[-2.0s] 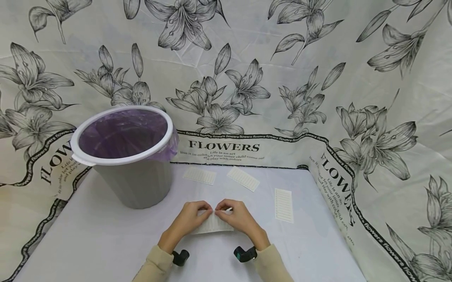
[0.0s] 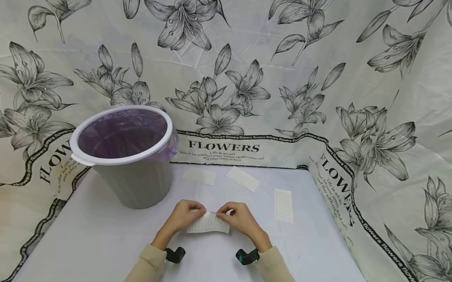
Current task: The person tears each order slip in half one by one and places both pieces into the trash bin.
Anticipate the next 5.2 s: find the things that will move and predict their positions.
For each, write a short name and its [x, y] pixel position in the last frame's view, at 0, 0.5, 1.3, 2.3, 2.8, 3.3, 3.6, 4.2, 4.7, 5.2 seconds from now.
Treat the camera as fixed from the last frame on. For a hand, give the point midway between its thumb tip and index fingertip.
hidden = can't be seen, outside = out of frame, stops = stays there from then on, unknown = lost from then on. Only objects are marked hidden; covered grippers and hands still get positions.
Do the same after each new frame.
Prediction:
white paper order slip: [207, 223] [205, 222] [198, 215] [192, 213] [188, 218] [183, 215] [183, 212] [183, 204] [178, 199] [172, 193]
half of a white paper order slip: hidden hidden [216, 221] [217, 218] [218, 216] [218, 213] [215, 210] [212, 203] [210, 195] [200, 189]
left hand: [213, 210] [211, 208] [206, 207] [198, 205] [195, 204] [193, 201] [192, 198] [191, 194] [187, 188] [180, 181]
right hand: [224, 214] [226, 213] [229, 212] [231, 211] [232, 209] [232, 205] [228, 202] [224, 194] [221, 186] [211, 177]

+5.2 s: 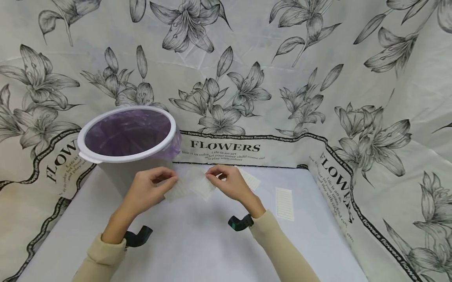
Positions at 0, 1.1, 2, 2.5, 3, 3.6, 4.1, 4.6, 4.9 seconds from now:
white paper order slip: [177, 190] [142, 156] [120, 146] [119, 139] [116, 130] [120, 126] stops
half of a white paper order slip: [203, 187] [174, 158] [157, 136] [154, 131] [153, 128] [150, 128] [153, 128] [150, 130] [152, 140]
left hand: [184, 179] [148, 144] [126, 134] [124, 129] [121, 119] [125, 114] [130, 112] stops
right hand: [214, 175] [188, 147] [170, 126] [167, 120] [165, 116] [160, 117] [164, 115] [160, 118] [160, 118]

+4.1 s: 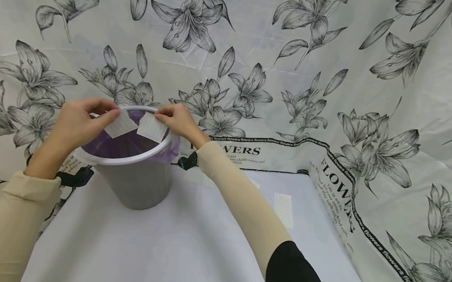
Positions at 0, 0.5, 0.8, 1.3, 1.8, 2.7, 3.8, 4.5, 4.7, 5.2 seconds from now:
white paper order slip: [120, 125] [119, 123] [117, 123] [119, 129] [126, 140] hidden hidden hidden hidden hidden
half of a white paper order slip: [152, 128] [148, 130] [150, 140] hidden hidden hidden hidden hidden hidden hidden
white paper order slip: [199, 179] [199, 179] [199, 179] [199, 179] [199, 179] [199, 179] [199, 179] [199, 178] [199, 181] [198, 192]
left hand: [128, 112] [127, 109] [125, 109] [128, 113] [131, 115] [171, 118] [193, 183] [196, 192] [197, 193] [199, 196]
right hand: [163, 116] [158, 118] [159, 118] [166, 114] [177, 113] [214, 149] [217, 174] [218, 178] [217, 181] [217, 188]

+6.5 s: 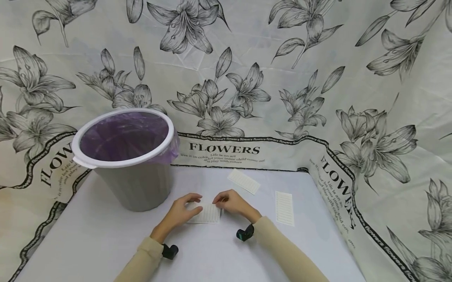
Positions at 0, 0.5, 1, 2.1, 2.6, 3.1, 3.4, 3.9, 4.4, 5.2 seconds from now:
white paper order slip: [203, 214] [205, 217] [207, 220] [209, 226] [211, 228] [211, 228] [209, 230] [207, 226] [206, 227] [203, 227]
left hand: [209, 201] [212, 207] [212, 209] [216, 214] [217, 216] [218, 216] [217, 217] [211, 214] stops
right hand: [223, 204] [224, 206] [224, 208] [218, 215] [219, 217] [220, 217] [219, 218] [221, 215] stops

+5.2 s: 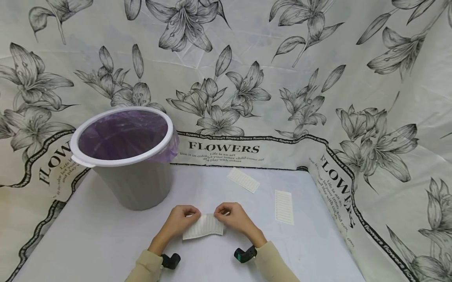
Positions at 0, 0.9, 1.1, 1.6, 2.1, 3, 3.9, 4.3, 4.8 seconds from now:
white paper order slip: [203, 226] [198, 223] [197, 221] [191, 217] [187, 218] [186, 211] [186, 204] [182, 198] [176, 196]
half of a white paper order slip: hidden hidden hidden [215, 218] [218, 216] [220, 209] [215, 200] [211, 195] [211, 188]
left hand: [208, 214] [203, 211] [201, 210] [197, 207] [192, 204] [193, 200] [192, 193] [187, 189] [184, 186]
right hand: [222, 214] [225, 213] [226, 212] [229, 211] [232, 208] [233, 201] [228, 192] [225, 186] [223, 180]

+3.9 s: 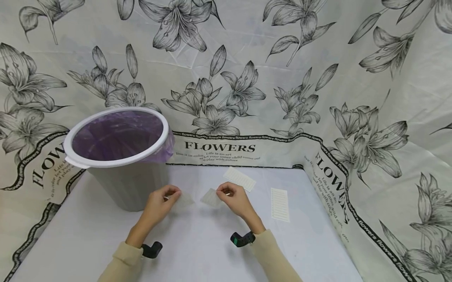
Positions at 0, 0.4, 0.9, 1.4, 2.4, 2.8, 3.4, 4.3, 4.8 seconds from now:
white paper order slip: [182, 204] [178, 198] [173, 196] [172, 191] [165, 175] [163, 169] [156, 161] [127, 148] [116, 135]
half of a white paper order slip: [212, 199] [208, 194] [207, 187] [203, 185] [196, 174] [190, 168] [181, 156] [161, 142] [159, 134]
left hand: [188, 192] [183, 189] [180, 186] [179, 180] [174, 165] [172, 160] [166, 152] [132, 135] [120, 121]
right hand: [224, 191] [221, 185] [219, 179] [215, 176] [207, 165] [203, 158] [191, 147] [174, 132] [170, 125]

